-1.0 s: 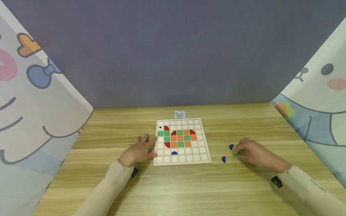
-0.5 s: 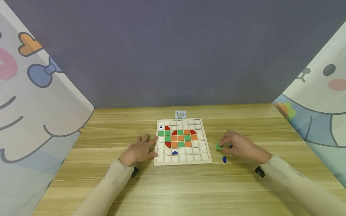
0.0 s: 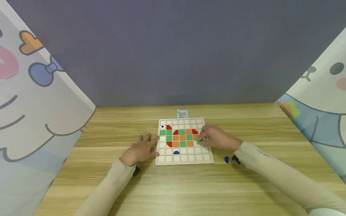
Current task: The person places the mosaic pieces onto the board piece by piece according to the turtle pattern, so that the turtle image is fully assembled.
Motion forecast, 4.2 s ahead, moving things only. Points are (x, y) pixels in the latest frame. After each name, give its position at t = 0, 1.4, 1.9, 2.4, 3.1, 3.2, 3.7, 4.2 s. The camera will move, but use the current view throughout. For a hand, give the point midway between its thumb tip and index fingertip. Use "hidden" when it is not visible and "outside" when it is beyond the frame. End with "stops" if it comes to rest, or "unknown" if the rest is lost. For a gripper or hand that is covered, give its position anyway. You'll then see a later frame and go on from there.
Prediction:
blue semicircle mosaic piece: (227, 160) (226, 159) (218, 156) (198, 150) stops
blue semicircle mosaic piece: (234, 147) (234, 147) (234, 147) (234, 147) (234, 147) (235, 147) (240, 149) (220, 140)
right hand: (201, 146) (226, 165) (218, 160) (199, 155) (201, 155) (205, 153) (239, 154) (224, 145)

